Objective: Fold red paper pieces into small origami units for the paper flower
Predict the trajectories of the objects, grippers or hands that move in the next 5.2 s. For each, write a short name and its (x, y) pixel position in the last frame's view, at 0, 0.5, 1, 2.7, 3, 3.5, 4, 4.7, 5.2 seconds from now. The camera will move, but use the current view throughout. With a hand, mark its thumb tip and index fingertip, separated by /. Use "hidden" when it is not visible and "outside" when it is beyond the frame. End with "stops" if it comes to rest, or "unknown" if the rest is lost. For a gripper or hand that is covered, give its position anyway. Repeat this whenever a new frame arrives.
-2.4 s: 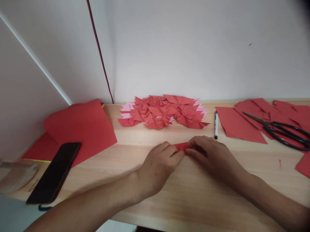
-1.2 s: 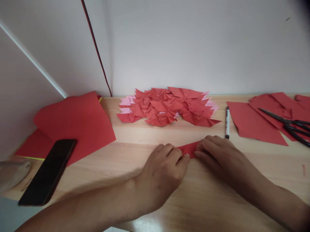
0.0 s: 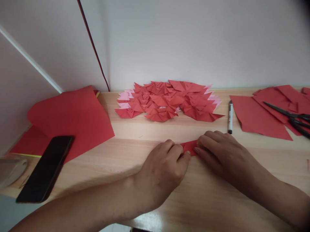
left hand: (183, 158)/(184, 160) (185, 159)/(186, 160) (184, 159)/(187, 157) (182, 165)/(182, 161) (182, 166)/(180, 165) (179, 167)/(179, 167) (181, 166)/(179, 167) (192, 179)/(189, 169) (191, 182)/(188, 172)

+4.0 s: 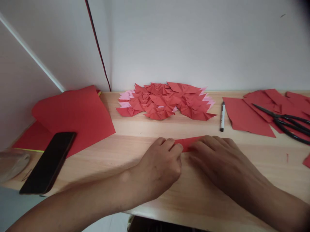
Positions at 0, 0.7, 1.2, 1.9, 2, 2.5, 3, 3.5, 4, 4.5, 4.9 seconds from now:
left hand: (178, 160)/(176, 161) (187, 171)/(185, 163) (187, 173)/(184, 165) (187, 174)/(183, 165) (187, 174)/(184, 165) (186, 175)/(184, 165) (184, 175)/(179, 169) (186, 175)/(179, 169) (185, 176)/(182, 167) (185, 176)/(178, 170) (185, 175)/(178, 169)
right hand: (199, 155)/(195, 158) (192, 148)/(198, 149) (200, 145)/(198, 148) (193, 151)/(200, 145) (193, 151)/(200, 145) (200, 146)/(203, 143) (206, 145)/(205, 145) (199, 179)/(188, 162) (206, 167)/(198, 149) (199, 183)/(189, 162) (200, 183)/(189, 164)

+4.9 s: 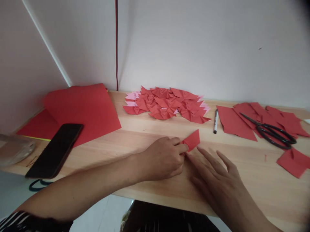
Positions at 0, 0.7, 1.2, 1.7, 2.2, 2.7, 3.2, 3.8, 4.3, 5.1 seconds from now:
left hand: (183, 166)/(177, 162) (183, 165)/(182, 160) (181, 166)/(174, 164) (180, 163)/(178, 162) (180, 164)/(178, 162) (181, 166)/(177, 163) (181, 165)/(179, 161) (179, 164)/(175, 164) (184, 154)/(176, 144) (183, 152)/(180, 144)
right hand: (195, 174)/(187, 156) (207, 158)/(200, 143) (196, 177)/(189, 157) (202, 166)/(194, 152) (209, 162)/(201, 146) (202, 168)/(191, 153) (210, 154)/(201, 141) (197, 154)/(187, 142) (191, 148)/(190, 142) (187, 150)/(190, 148)

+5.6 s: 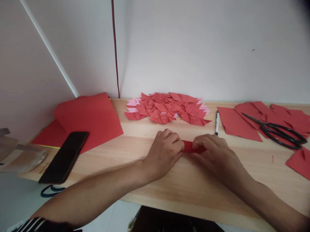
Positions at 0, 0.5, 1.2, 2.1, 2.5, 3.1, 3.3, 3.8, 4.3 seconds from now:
left hand: (183, 151)/(179, 152) (181, 153)/(180, 157) (179, 162)/(182, 163) (179, 161)/(180, 165) (182, 157)/(180, 162) (184, 156)/(184, 161) (184, 156)/(182, 162) (177, 158)/(177, 164) (174, 165)/(179, 166)
right hand: (194, 151)/(197, 151) (194, 156)/(192, 158) (194, 158)/(193, 161) (194, 160)/(192, 161) (192, 160)/(190, 157) (192, 157)/(189, 158) (191, 156)/(190, 159) (190, 154)/(192, 160) (190, 153)/(194, 160)

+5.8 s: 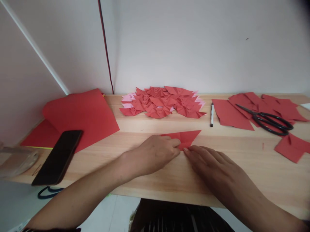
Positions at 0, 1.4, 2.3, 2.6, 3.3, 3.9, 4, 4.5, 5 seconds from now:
left hand: (176, 154)/(174, 157) (179, 155)/(173, 158) (176, 155)/(172, 160) (173, 152)/(171, 157) (175, 154)/(167, 161) (174, 155)/(169, 162) (174, 154)/(168, 161) (176, 152)/(178, 144) (170, 139)/(175, 137)
right hand: (205, 166)/(188, 154) (197, 165)/(185, 153) (184, 147)/(202, 154) (187, 148)/(203, 158) (188, 153)/(203, 160) (183, 154)/(203, 162) (184, 153)/(203, 163) (191, 150)/(197, 149) (185, 147)/(183, 145)

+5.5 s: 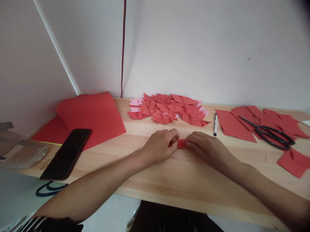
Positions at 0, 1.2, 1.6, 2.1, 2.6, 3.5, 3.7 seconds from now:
left hand: (174, 144)/(178, 142) (174, 149)/(177, 147) (174, 150)/(177, 148) (173, 152)/(176, 148) (174, 154)/(178, 146) stops
right hand: (189, 142)/(189, 148) (186, 140)/(192, 145) (186, 139)/(191, 145) (185, 138)/(192, 143) (187, 138)/(192, 143) (188, 164)/(184, 147) (194, 162)/(191, 144)

